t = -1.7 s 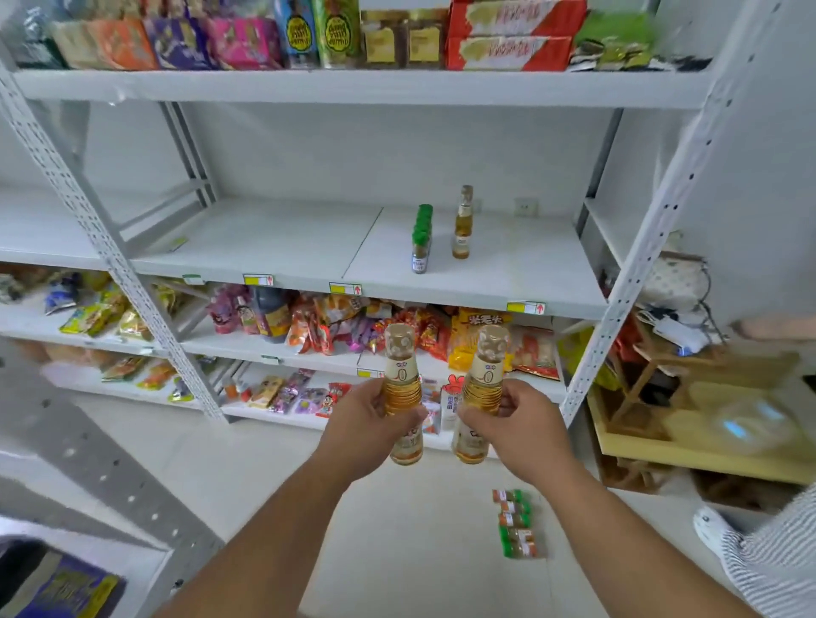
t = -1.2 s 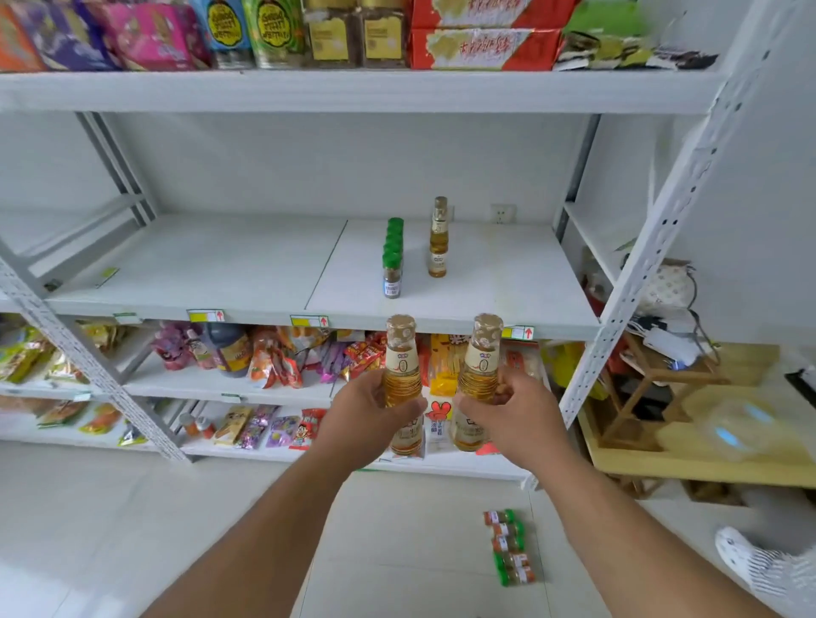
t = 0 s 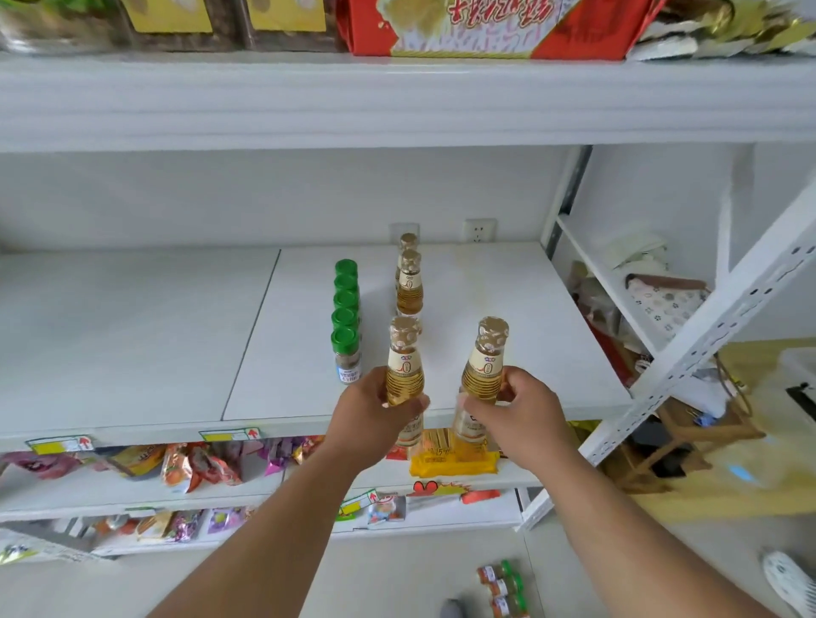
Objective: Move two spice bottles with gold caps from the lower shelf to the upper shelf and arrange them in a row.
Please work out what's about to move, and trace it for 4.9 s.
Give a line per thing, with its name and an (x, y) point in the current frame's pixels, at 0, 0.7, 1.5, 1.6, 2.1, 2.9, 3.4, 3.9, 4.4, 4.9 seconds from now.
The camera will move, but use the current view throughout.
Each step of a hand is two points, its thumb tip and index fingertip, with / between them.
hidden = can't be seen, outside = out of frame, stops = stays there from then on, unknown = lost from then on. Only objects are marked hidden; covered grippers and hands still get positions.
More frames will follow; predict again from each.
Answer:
gold-capped bottle of amber liquid: (404, 380) (424, 337) (421, 339) (421, 340) (421, 340) (415, 311) (417, 306) (416, 291) stops
gold-capped bottle of amber liquid: (482, 380) (494, 321) (487, 329) (488, 329) (488, 329) (488, 329) (488, 329) (488, 329) (468, 334) (419, 343)
left hand: (423, 397)/(409, 380) (440, 352)/(426, 334) (423, 377)/(406, 343) (415, 383)/(399, 352) (402, 372)/(403, 359) (407, 347)/(414, 324) (409, 345)/(416, 322) (448, 363)/(446, 349) (454, 376)/(457, 341) (407, 385)/(410, 351)
right hand: (463, 392)/(476, 385) (478, 338)/(487, 323) (482, 354)/(490, 332) (503, 355)/(510, 340) (449, 360)/(442, 353) (428, 331)/(423, 324) (427, 328)/(423, 322) (525, 362)/(513, 358) (486, 355)/(466, 344) (437, 364)/(419, 352)

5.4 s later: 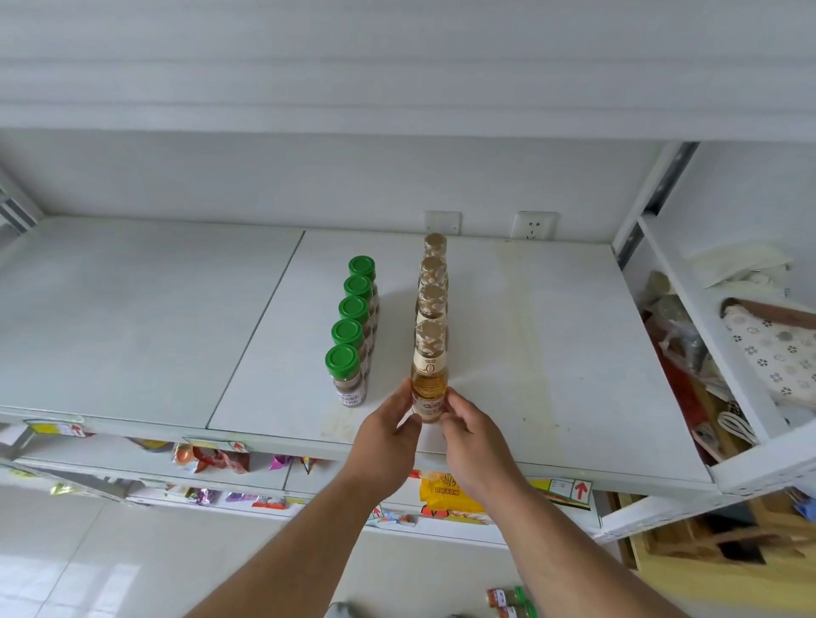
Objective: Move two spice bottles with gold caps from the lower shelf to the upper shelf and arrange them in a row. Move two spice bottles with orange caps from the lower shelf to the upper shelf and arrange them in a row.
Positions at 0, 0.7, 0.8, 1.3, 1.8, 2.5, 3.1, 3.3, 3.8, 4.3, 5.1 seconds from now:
left hand: (411, 419)/(423, 377) (414, 412)/(420, 369) (415, 412)/(417, 370) (341, 470)/(324, 425) outside unknown
right hand: (446, 406)/(433, 380) (439, 393)/(433, 370) (439, 398)/(431, 374) (363, 470)/(369, 433) outside unknown

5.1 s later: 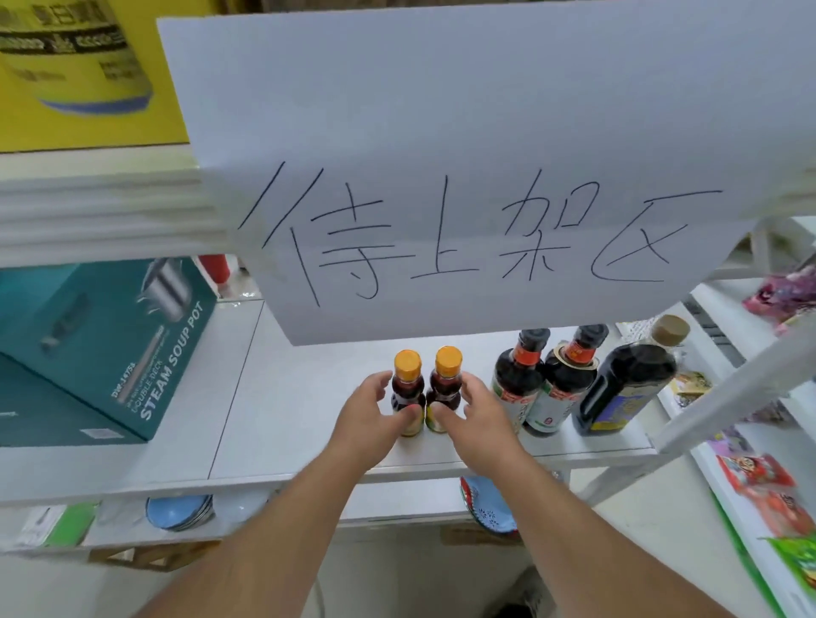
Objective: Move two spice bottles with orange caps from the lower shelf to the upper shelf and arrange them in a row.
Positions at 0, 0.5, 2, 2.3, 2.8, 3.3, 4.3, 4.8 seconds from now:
small orange-capped dark bottle: (408, 392) (398, 391) outside outside outside outside outside outside
small orange-capped dark bottle: (444, 389) (441, 390) outside hidden hidden hidden hidden hidden
left hand: (417, 408)/(395, 374) (409, 399)/(410, 383) outside outside outside outside unknown
right hand: (433, 403)/(446, 373) (426, 393)/(435, 386) outside unknown

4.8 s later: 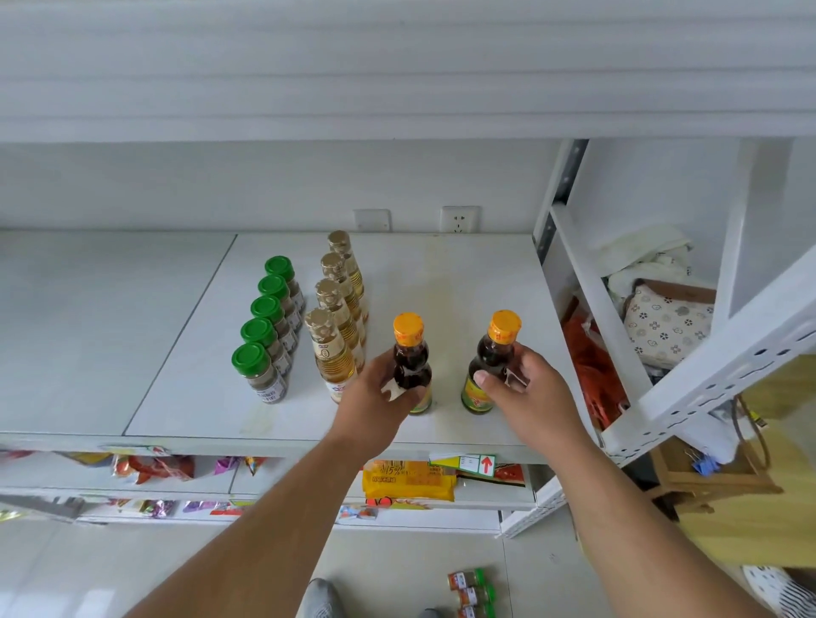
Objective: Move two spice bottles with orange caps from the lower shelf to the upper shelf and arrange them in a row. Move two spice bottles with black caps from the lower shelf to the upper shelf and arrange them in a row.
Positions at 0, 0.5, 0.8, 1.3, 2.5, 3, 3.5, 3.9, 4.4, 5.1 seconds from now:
small orange-capped dark bottle: (412, 364) (412, 365) (412, 363) (416, 333) (406, 300) stops
small orange-capped dark bottle: (491, 362) (492, 363) (492, 363) (492, 363) (492, 363) (461, 361) (409, 360) (412, 359) (417, 355) (426, 346)
left hand: (419, 390)/(405, 354) (387, 389)/(395, 381) (393, 416)/(415, 392) (401, 378)/(418, 356) (435, 408)/(436, 380) (438, 398)/(447, 370) (390, 401)/(400, 372) (388, 410)/(405, 379) (395, 405)/(407, 373) (299, 498)/(279, 447)
right hand: (476, 373)/(487, 347) (446, 395)/(434, 387) (437, 388)/(421, 379) (438, 365)/(433, 352) (516, 420)/(503, 406) (477, 391)/(468, 362) (427, 384)/(421, 362) (430, 396)/(416, 375) (430, 392)/(426, 368) (325, 492)/(332, 441)

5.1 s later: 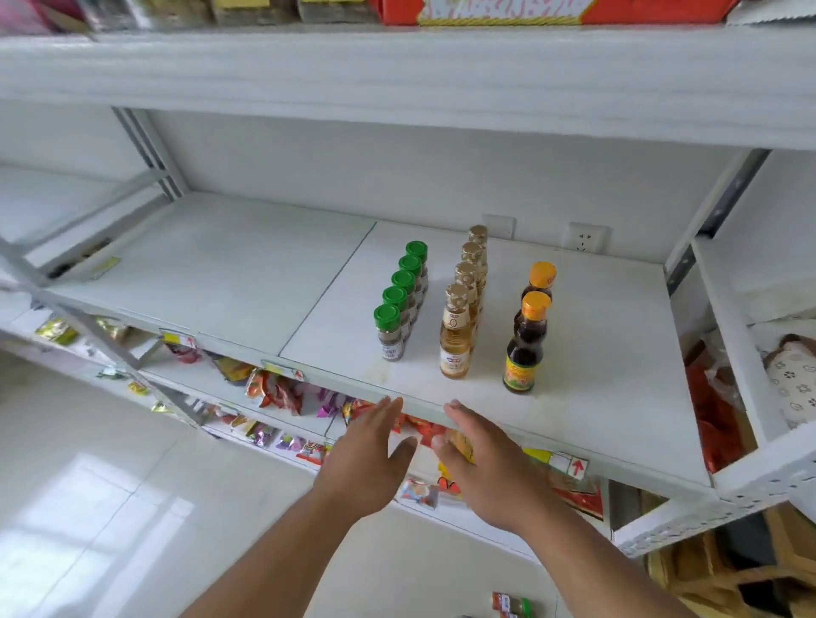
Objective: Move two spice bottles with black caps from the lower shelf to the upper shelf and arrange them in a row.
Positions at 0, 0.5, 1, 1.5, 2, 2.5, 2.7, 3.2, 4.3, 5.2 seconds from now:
left hand: (412, 431)/(400, 389) outside outside unknown
right hand: (438, 430)/(445, 395) outside/(115, 594) outside unknown

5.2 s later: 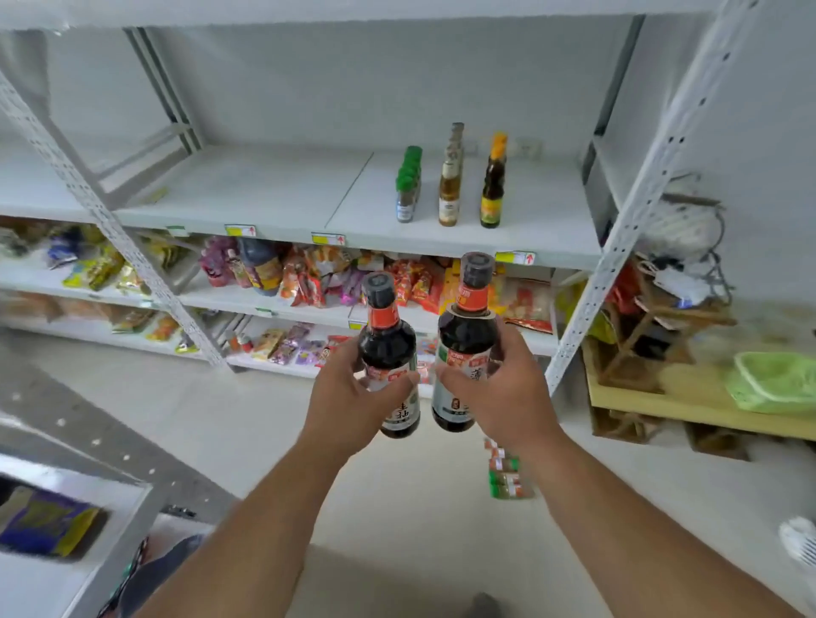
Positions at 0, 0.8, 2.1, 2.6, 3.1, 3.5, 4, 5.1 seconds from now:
black-capped soy sauce bottle: (389, 357) (494, 243) (549, 174) (546, 174) (545, 178) (545, 179) (544, 180) (544, 164)
black-capped soy sauce bottle: (464, 344) (560, 240) (595, 168) (587, 175) stops
left hand: (412, 376)/(393, 343) (510, 259)/(499, 237) (563, 182)/(550, 169) (557, 185)/(547, 170) (554, 197)/(539, 175) (533, 199)/(537, 195) (533, 204)/(539, 192) (533, 204)/(523, 199)
right hand: (438, 367)/(467, 321) (536, 258)/(563, 231) (578, 179)/(598, 162) (570, 186)/(590, 170) (570, 191)/(590, 174) (568, 197)/(563, 198) (550, 203)/(544, 203) (547, 193)/(550, 196)

